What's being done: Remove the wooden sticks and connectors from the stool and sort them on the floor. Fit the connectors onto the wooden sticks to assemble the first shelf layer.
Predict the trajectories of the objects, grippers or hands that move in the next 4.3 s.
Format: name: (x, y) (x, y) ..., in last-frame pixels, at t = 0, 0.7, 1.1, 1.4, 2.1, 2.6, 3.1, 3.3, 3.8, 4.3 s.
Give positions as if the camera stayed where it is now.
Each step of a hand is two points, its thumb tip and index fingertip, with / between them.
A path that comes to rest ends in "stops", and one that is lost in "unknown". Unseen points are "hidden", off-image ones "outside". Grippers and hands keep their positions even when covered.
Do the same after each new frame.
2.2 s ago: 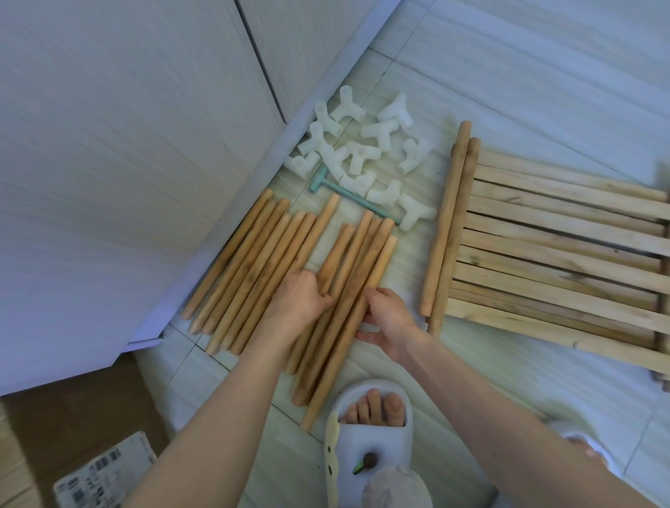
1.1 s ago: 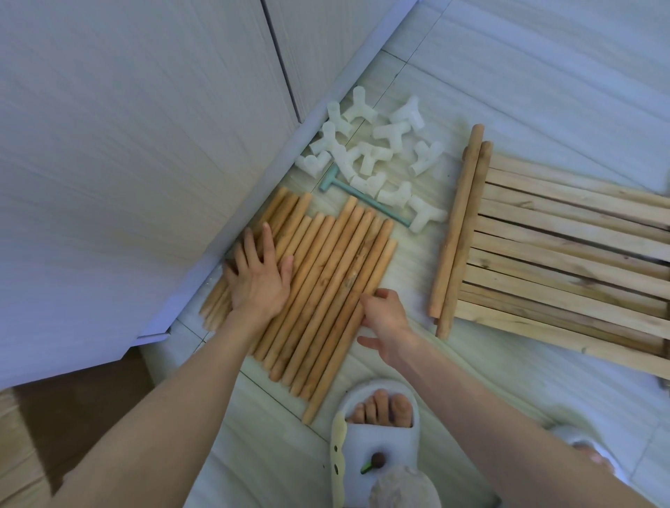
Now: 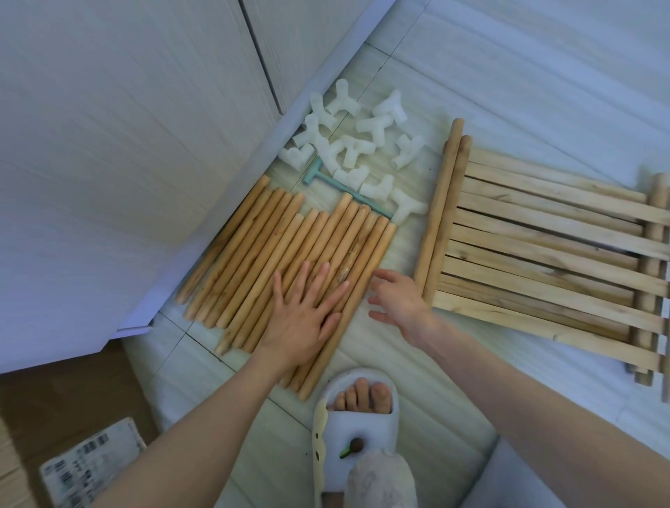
slatted wooden shelf panel: (555, 255) (589, 253) (664, 162) outside outside (623, 340) (656, 294) (659, 271) (617, 269) (641, 263)
stack of slatted wooden panels: (544, 239) (607, 234) outside outside stops
white plastic connector: (407, 206) (407, 206) (407, 206) (407, 206) (407, 206) (407, 206) (407, 206) (407, 206) (412, 204) (431, 203)
bunch of wooden sticks: (281, 278) (334, 288) stops
left hand: (337, 310)/(344, 277) (454, 285)/(450, 224) (517, 183)/(515, 136) (539, 151)/(530, 123) (488, 290)/(477, 270) (456, 287)/(448, 282) (504, 263)/(492, 242) (503, 252)/(496, 230) (403, 214)/(412, 182) (442, 211)/(439, 193)
right hand: (372, 279)/(366, 272) (517, 315)/(520, 264) (587, 226)/(614, 179) (625, 202)/(659, 155) (568, 410)/(585, 342) (531, 389)/(544, 333) (569, 345)/(583, 289) (568, 322)/(589, 272) (528, 315)/(555, 282) (551, 301)/(572, 256)

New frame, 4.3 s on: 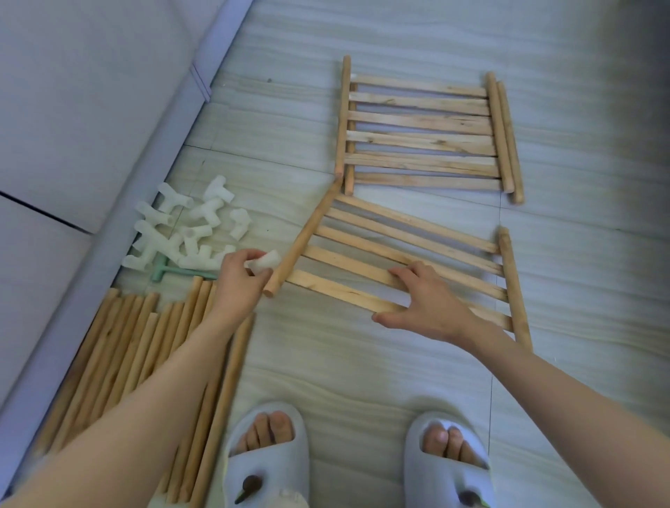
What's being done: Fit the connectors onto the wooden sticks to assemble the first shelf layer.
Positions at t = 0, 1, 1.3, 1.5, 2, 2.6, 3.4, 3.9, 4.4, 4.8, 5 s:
slatted wooden shelf panel: (404, 261) (455, 306) (450, 307) (437, 319) (429, 324) (430, 325) (350, 272) (349, 319) (475, 279) (540, 319) (509, 309)
white plastic connector: (262, 262) (299, 138) (300, 134) (269, 159) (269, 194) (283, 181) (457, 45) (536, 203) outside (350, 182) (336, 189)
left hand: (268, 266)/(263, 251) (297, 107)/(294, 108) (297, 101)/(300, 112) (263, 124)/(269, 145) (263, 150)/(275, 171) (274, 139)/(288, 151) (436, 33)/(454, 16) (534, 176)/(532, 177) outside (341, 127)/(362, 166) (338, 138)/(351, 181)
right hand: (370, 313)/(385, 265) (430, 268)/(426, 277) (420, 285)/(401, 270) (406, 303)/(384, 280) (401, 317)/(380, 292) (395, 309)/(377, 294) (345, 219)/(347, 225) (520, 232)/(521, 271) (557, 62)/(534, 42) (415, 196)/(402, 129) (411, 213)/(399, 144)

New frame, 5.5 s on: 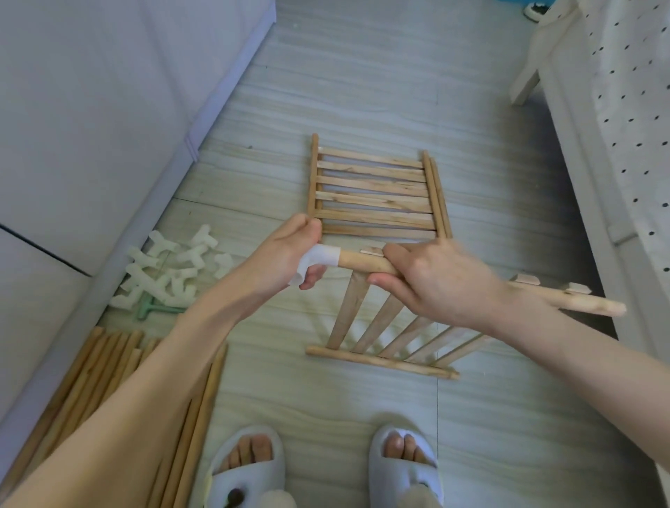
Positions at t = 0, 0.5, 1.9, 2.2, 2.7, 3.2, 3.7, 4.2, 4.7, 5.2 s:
slatted wooden shelf panel: (414, 319) (417, 329) (422, 332) (424, 331) (382, 276) (345, 271) (354, 288) (360, 282) (354, 269) (348, 259)
white plastic connector: (317, 259) (322, 263) (329, 266) (331, 259) (324, 144) (461, 153) (478, 205) (491, 211) (453, 189) (444, 171)
white plastic connector: (183, 296) (183, 296) (183, 296) (183, 296) (183, 296) (183, 296) (183, 296) (183, 296) (206, 284) (224, 228)
left hand: (326, 223)/(308, 241) (318, 221)/(316, 242) (319, 226)/(323, 242) (323, 217)/(325, 239) (266, 220)/(275, 211) (232, 242)/(242, 225) (266, 239)/(274, 237) (272, 235)/(281, 217) (213, 301)/(207, 277) (240, 254)/(225, 222)
right hand: (366, 274)/(395, 273) (372, 293)/(406, 290) (373, 286)/(406, 284) (374, 284)/(408, 283) (371, 172)/(387, 178) (460, 199)/(447, 216) (444, 256)/(458, 246) (309, 238)/(315, 231) (313, 218)/(323, 212) (305, 214)/(293, 196)

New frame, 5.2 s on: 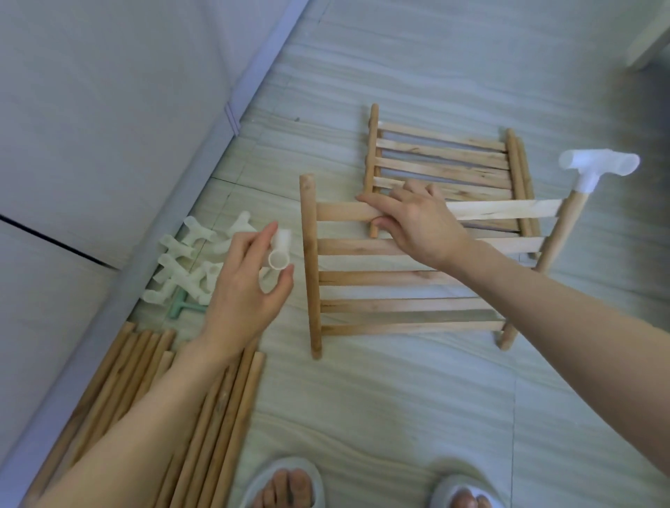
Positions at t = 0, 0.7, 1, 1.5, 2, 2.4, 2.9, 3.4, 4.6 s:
slatted wooden shelf panel: (424, 275) (437, 306) (432, 336) (416, 370) (459, 288) (487, 269) (488, 336) (501, 345) (506, 334)
white plastic connector: (597, 164) (590, 176) (564, 207) (516, 247) (479, 89) (360, 107) (287, 213) (303, 214) (324, 195)
white plastic connector: (278, 251) (388, 238) (371, 271) (413, 286) (565, 226) (595, 226) outside outside outside
left hand: (288, 261)/(271, 220) (376, 248)/(362, 211) (356, 278)/(348, 261) (352, 312)/(354, 273) (354, 271)/(355, 269) (355, 279)/(348, 283) (456, 244)/(471, 194) (606, 295)/(600, 225) (636, 278)/(590, 223)
right hand: (372, 212)/(357, 187) (383, 248)/(373, 211) (379, 254)/(368, 263) (408, 264)/(412, 279) (549, 198)/(549, 209) (525, 197)/(531, 198) (539, 302)/(545, 285) outside outside

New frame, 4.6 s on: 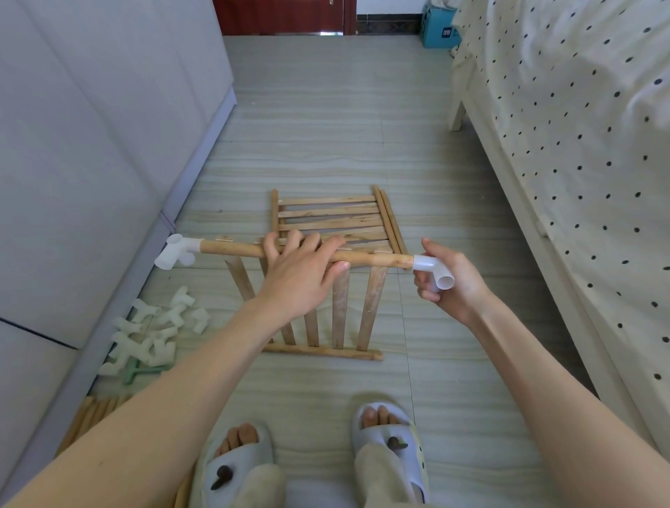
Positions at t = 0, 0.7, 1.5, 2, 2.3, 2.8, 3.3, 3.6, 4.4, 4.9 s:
slatted wooden shelf panel: (308, 304) (309, 297) (311, 296) (312, 297) (312, 294) (307, 292) (305, 289) (306, 290) (304, 297) (308, 301)
white plastic connector: (177, 251) (177, 251) (181, 248) (184, 247) (187, 242) (184, 245) (185, 243) (184, 244) (186, 243) (189, 252)
white plastic connector: (434, 270) (427, 273) (424, 271) (424, 279) (425, 268) (429, 279) (426, 276) (424, 277) (418, 255) (415, 259)
left hand: (345, 256)/(341, 236) (347, 260)/(339, 242) (348, 257)/(342, 242) (348, 261)/(344, 242) (352, 254)/(345, 237) (350, 263)/(341, 251) (348, 259)/(341, 251) (347, 260)/(342, 251) (323, 257)/(332, 233) (278, 260)/(287, 227)
right hand: (418, 241)/(421, 264) (409, 243)/(414, 261) (406, 252)/(413, 256) (412, 243)/(415, 264) (413, 234)/(414, 263) (423, 223)/(405, 255) (413, 253)/(419, 270) (416, 261)/(423, 269) (402, 237)/(406, 248) (351, 234)/(355, 228)

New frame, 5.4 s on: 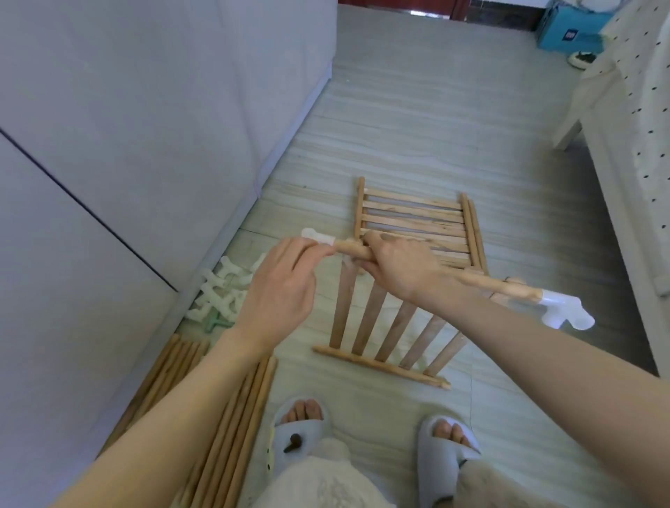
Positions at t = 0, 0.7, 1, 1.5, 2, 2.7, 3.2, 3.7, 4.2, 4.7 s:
slatted wooden shelf panel: (403, 319) (385, 270) (382, 271) (384, 282) (433, 316) (433, 354) (467, 369) (451, 368) (453, 369) (461, 361)
white plastic connector: (317, 238) (349, 164) (333, 171) (348, 183) (508, 219) (568, 319) (596, 341) (567, 340) (571, 353) (572, 353)
white plastic connector: (565, 310) (532, 283) (515, 275) (528, 289) (577, 401) (521, 406) (557, 444) (541, 446) (545, 445) (545, 435)
round wooden stick: (251, 435) (251, 435) (250, 439) (260, 422) (304, 304) (463, 299) (466, 316) (448, 319) (453, 325) (459, 318)
left hand: (302, 267)/(324, 248) (258, 372)/(257, 354) (274, 368)/(262, 356) (285, 350)/(280, 355) (396, 257)/(399, 230) (544, 314)/(555, 287) (546, 329)/(558, 302) (527, 337)/(522, 313) (518, 342)/(508, 326) (529, 339)/(523, 341)
right hand: (354, 255)/(368, 245) (387, 190)/(392, 183) (375, 194)/(380, 186) (390, 208)/(394, 193) (517, 265)/(516, 249) (533, 335)/(535, 338) (611, 316)/(587, 324) (570, 324)/(563, 328) (568, 337)/(568, 340) (571, 332)/(570, 336)

